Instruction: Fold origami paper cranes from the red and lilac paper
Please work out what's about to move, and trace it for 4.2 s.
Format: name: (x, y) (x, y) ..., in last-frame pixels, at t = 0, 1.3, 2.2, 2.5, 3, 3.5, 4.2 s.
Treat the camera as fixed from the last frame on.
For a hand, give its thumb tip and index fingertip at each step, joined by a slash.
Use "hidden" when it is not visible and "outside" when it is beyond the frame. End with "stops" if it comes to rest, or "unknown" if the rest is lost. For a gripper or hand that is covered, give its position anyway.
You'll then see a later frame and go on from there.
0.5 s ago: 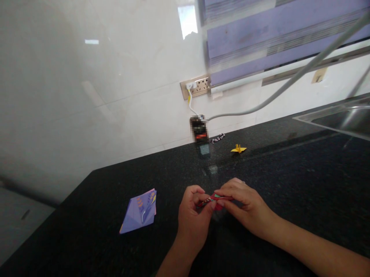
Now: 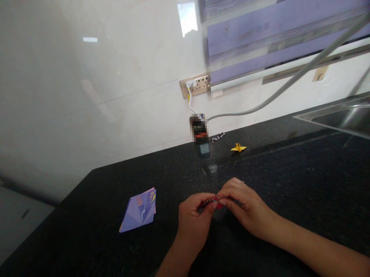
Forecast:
red patterned origami paper: (218, 202) (218, 207) (217, 204) (214, 190) (215, 196) (212, 199) (211, 196)
left hand: (214, 203)/(218, 199) (214, 203)/(219, 208) (210, 199)/(213, 204) (216, 199)/(212, 189) (212, 196)/(208, 186) (210, 193)/(208, 192) (211, 193)/(211, 188)
right hand: (223, 199)/(220, 204) (225, 202)/(220, 206) (222, 198)/(223, 204) (222, 187)/(221, 192) (223, 191)/(220, 192) (223, 207)/(216, 203) (223, 201)/(216, 201)

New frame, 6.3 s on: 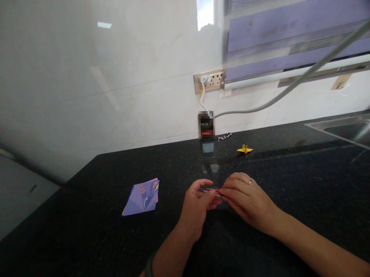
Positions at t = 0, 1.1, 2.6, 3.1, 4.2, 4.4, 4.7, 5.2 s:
red patterned origami paper: (217, 192) (223, 196) (224, 201) (223, 197) (225, 201) (225, 202) (225, 203) (223, 201)
left hand: (216, 190)/(213, 184) (221, 197)/(227, 200) (225, 201)/(226, 199) (224, 201)/(224, 196) (222, 199)/(226, 203) stops
right hand: (228, 198)/(219, 194) (229, 196)/(227, 199) (236, 204)/(224, 203) (232, 200)/(227, 199) (232, 202)/(230, 204) (232, 202)/(230, 205) (232, 204)/(229, 207) (229, 205)/(228, 207)

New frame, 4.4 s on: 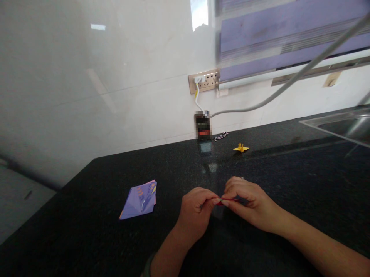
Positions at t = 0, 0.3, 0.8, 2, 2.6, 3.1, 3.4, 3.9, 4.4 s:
red patterned origami paper: (220, 202) (221, 203) (219, 201) (217, 196) (212, 184) (216, 186) stops
left hand: (218, 199)/(221, 203) (219, 201)/(222, 207) (218, 200)/(220, 205) (214, 193)/(217, 202) (211, 189)/(214, 198) (211, 190)/(214, 201) (211, 189)/(214, 198) (213, 189)/(215, 202) (211, 189)/(214, 201)
right hand: (227, 202)/(225, 205) (227, 203)/(225, 206) (225, 205)/(223, 207) (219, 194)/(225, 208) (214, 188)/(215, 198) (211, 179)/(213, 188) (211, 177)/(212, 186) (219, 167)/(213, 180) (222, 165)/(215, 178)

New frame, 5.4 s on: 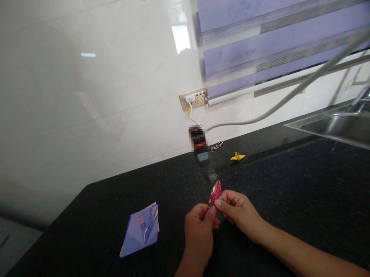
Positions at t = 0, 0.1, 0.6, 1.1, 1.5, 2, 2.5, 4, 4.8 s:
red patterned origami paper: (215, 197) (215, 197) (217, 197) (213, 210) (209, 202) (213, 207) (211, 206) (214, 204) (213, 201)
left hand: (216, 207)/(218, 217) (216, 206)/(219, 216) (216, 206)/(217, 202) (213, 206)/(219, 212) (208, 203)/(213, 208) (212, 205)/(216, 213) (210, 203)/(214, 209) (212, 205)/(215, 201) (212, 206)/(215, 206)
right hand: (216, 201)/(222, 210) (215, 202)/(222, 211) (217, 200)/(226, 210) (215, 204)/(218, 210) (218, 196)/(215, 199) (216, 209)/(215, 209) (215, 205)/(214, 211) (217, 206)/(217, 207) (218, 203)/(216, 209)

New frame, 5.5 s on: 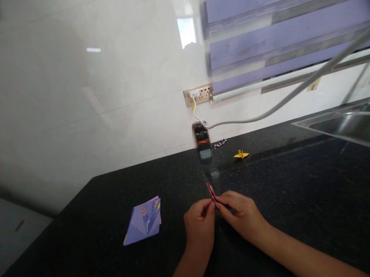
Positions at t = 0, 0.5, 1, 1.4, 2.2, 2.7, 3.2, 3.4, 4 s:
left hand: (213, 205)/(217, 201) (215, 205)/(218, 203) (211, 201)/(210, 199) (216, 203)/(220, 201) (210, 198)/(214, 204) (213, 200)/(216, 209) (215, 204)/(220, 204) (217, 204)/(222, 202) (216, 203)/(220, 201)
right hand: (220, 205)/(210, 201) (222, 204)/(215, 206) (219, 201)/(218, 208) (221, 204)/(213, 202) (221, 203)/(217, 204) (217, 205)/(218, 208) (220, 199)/(222, 203) (221, 199)/(220, 201) (221, 206)/(215, 204)

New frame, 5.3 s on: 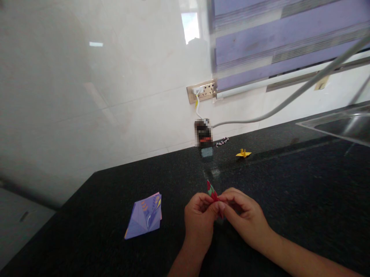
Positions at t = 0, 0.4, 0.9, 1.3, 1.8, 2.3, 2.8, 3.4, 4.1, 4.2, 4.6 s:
red patterned origami paper: (214, 198) (217, 199) (218, 203) (215, 201) (212, 203) (208, 200) (223, 200) (222, 206) (225, 213) (226, 214) (223, 210)
left hand: (221, 202)/(216, 205) (218, 200)/(218, 203) (217, 199)/(219, 210) (216, 199)/(219, 206) (214, 198)/(215, 205) (209, 195)/(211, 202) (224, 205)/(224, 210) (225, 206)/(226, 211) (227, 209)/(231, 220) (228, 212)/(232, 222) (226, 209)/(230, 216)
right hand: (221, 205)/(217, 205) (220, 197)/(219, 203) (221, 195)/(222, 203) (217, 205)/(219, 210) (216, 208)/(217, 214) (220, 208)/(222, 216) (226, 186)/(225, 192) (220, 202)/(226, 206) (222, 198)/(230, 200) (223, 196)/(231, 200) (224, 197)/(224, 196)

